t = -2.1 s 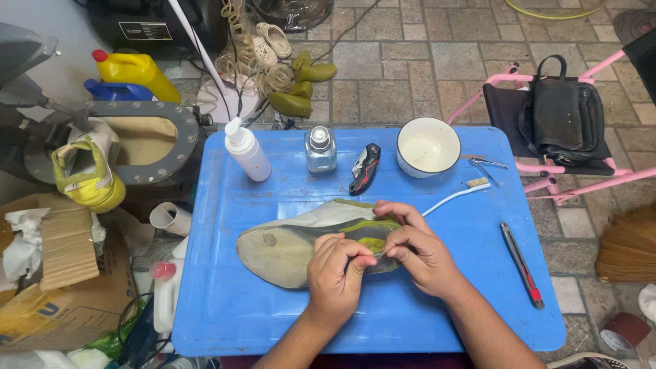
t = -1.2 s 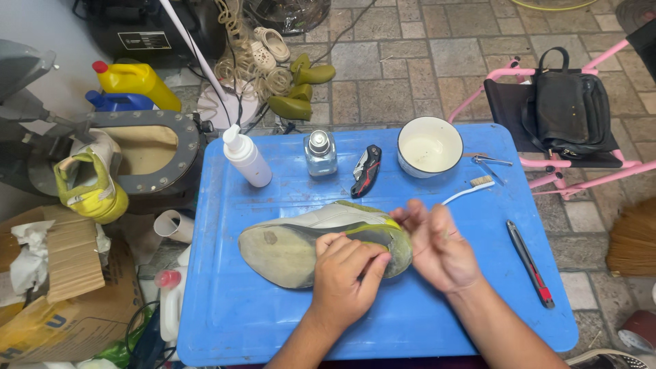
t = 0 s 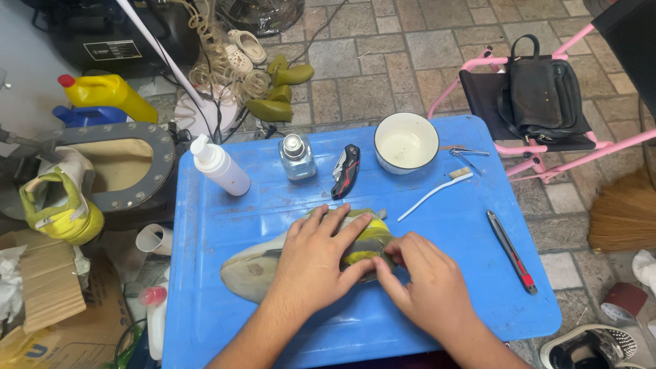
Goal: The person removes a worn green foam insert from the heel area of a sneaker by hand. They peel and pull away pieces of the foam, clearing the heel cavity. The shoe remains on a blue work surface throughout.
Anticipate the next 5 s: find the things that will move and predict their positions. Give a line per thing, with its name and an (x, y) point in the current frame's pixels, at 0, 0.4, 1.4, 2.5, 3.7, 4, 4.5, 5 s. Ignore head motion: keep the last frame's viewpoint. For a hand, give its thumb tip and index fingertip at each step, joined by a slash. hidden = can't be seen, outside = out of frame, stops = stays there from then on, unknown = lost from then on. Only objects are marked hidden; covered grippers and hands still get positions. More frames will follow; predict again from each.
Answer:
right hand: (379, 263)/(393, 253) (380, 240)/(387, 234) (377, 241)/(381, 231) (377, 234)/(379, 223) (381, 233)/(383, 223) (380, 225)/(385, 223) (406, 218)/(410, 211) (386, 237)/(373, 220)

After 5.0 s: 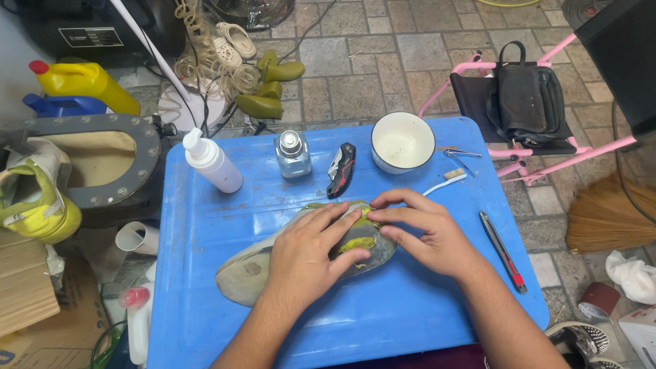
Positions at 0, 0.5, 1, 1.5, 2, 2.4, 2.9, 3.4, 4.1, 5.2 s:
worn green foam piece: hidden hidden hidden hidden hidden hidden (377, 239) (381, 245) (379, 235) (389, 247)
left hand: (368, 257)/(357, 210) (364, 259)/(354, 213) (365, 258)/(355, 212) (371, 258)/(362, 213) (368, 257)/(360, 214) (366, 259)/(357, 216) (367, 259)/(362, 220) (368, 262)/(363, 226) (375, 241)/(361, 219) (376, 240)/(369, 219)
right hand: (385, 234)/(372, 217) (382, 242)/(373, 222) (384, 227)/(381, 223) (404, 225)/(401, 229) (368, 251)/(400, 243) (377, 232)/(392, 241) (392, 239)/(397, 261) (399, 253)/(404, 277) (388, 237)/(394, 265) (398, 267)/(400, 294)

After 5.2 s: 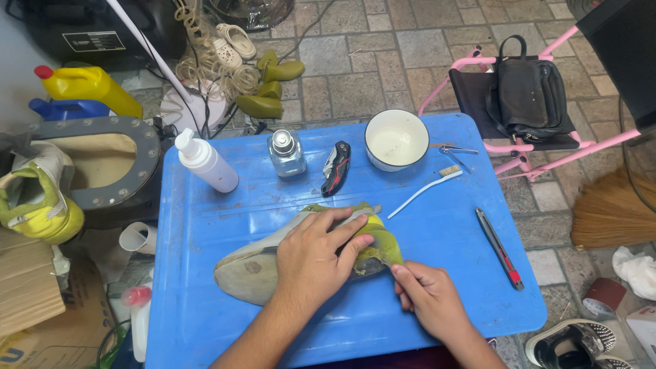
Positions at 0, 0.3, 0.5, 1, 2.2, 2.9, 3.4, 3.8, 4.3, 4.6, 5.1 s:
worn green foam piece: (384, 247) (382, 238) (381, 235) (390, 252) (390, 253) (388, 261) (381, 269) (381, 264) (381, 264) (374, 259) (371, 261)
left hand: (371, 240)/(364, 219) (367, 234)/(361, 214) (383, 234)/(365, 213) (386, 232)/(379, 213) (389, 234)/(381, 219) (388, 232)/(380, 216) (392, 234)/(384, 224) (375, 242)/(376, 224) (366, 266)/(364, 248) (364, 260)/(360, 245) (361, 257)/(354, 248)
right hand: (396, 267)/(399, 293) (386, 248)/(401, 264) (379, 243)/(398, 254) (395, 257)/(396, 283) (385, 259)/(385, 277) (387, 272)/(385, 294) (366, 293)/(375, 310) (410, 254)/(408, 264) (369, 236)/(351, 220) (364, 228)/(343, 218) (355, 235)/(337, 221)

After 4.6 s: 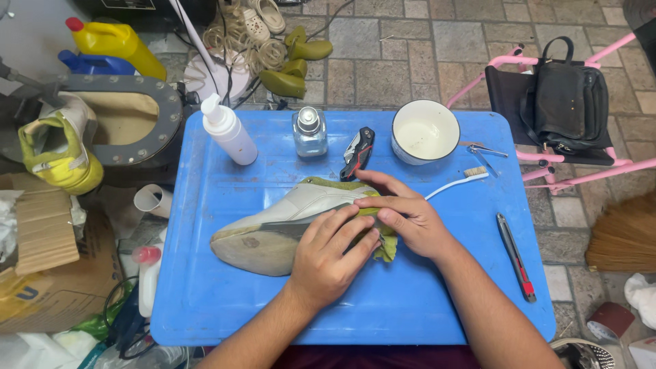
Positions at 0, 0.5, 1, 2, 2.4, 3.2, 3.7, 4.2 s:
worn green foam piece: (386, 246) (382, 248) (384, 259) (383, 263) (382, 258) (393, 252) hidden hidden
left hand: (375, 246)/(374, 230) (372, 243)/(366, 233) (372, 260)/(367, 246) (374, 259)/(369, 252) (367, 259)/(370, 243) (393, 267)/(395, 242) (386, 253)/(381, 243) (386, 267)/(385, 258)
right hand: (379, 214)/(358, 201) (369, 220)/(351, 204) (380, 220)/(347, 206) (377, 221)/(347, 207) (376, 218)/(345, 205) (388, 214)/(349, 201) (383, 230)/(347, 199) (381, 230)/(346, 207)

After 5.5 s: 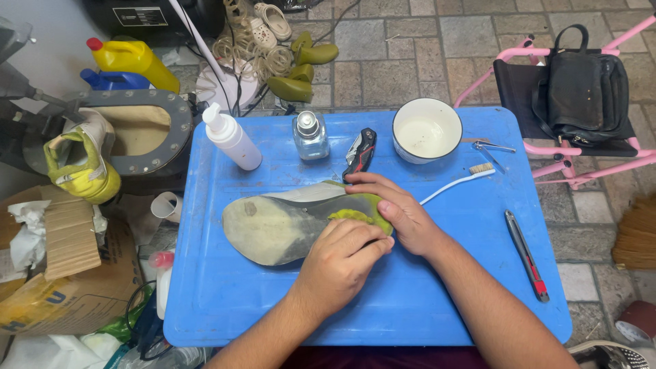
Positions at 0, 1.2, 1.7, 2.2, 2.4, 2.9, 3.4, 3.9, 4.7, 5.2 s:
grey and green sneaker: (308, 223) (308, 225) (315, 223) (315, 220) (316, 215) (312, 214) (325, 204) (328, 207) (324, 212) (321, 211)
worn green foam piece: hidden hidden (322, 276) (307, 271) stops
left hand: (383, 255)/(388, 244) (371, 253)/(366, 253) (338, 278)/(337, 271) (341, 246)/(338, 220) (353, 243)/(353, 221) (355, 234)/(347, 225) (352, 242)/(341, 219) (353, 236)/(350, 198) (362, 229)/(360, 223) (363, 232)/(365, 221)
right hand: (380, 203)/(349, 192) (381, 250)/(369, 215) (391, 236)/(379, 211) (393, 242)/(394, 220) (392, 242)/(395, 225) (350, 249)/(355, 217) (374, 223)/(371, 213) (379, 234)/(381, 228) (378, 236)/(383, 229) (375, 239)/(382, 228)

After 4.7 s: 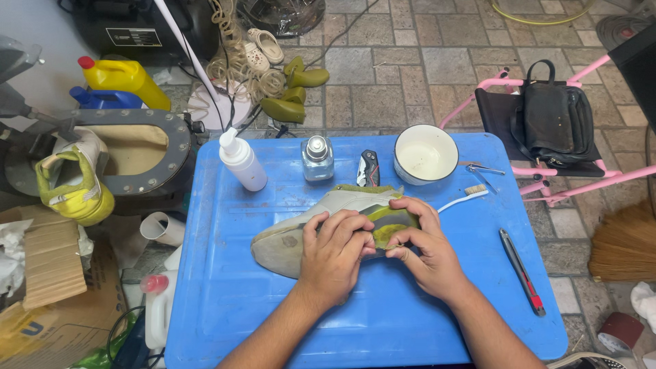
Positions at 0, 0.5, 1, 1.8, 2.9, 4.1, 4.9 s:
left hand: (372, 248)/(369, 242) (372, 251)/(374, 240) (373, 251)/(366, 245) (363, 258)/(359, 255) (379, 257)/(379, 238) (343, 254)/(344, 241) (352, 254)/(345, 249)
right hand: (386, 254)/(390, 247) (383, 257)/(390, 247) (415, 259)/(405, 222) (380, 257)/(385, 248) (398, 260)/(401, 259) (362, 251)/(354, 234) (350, 260)/(352, 246)

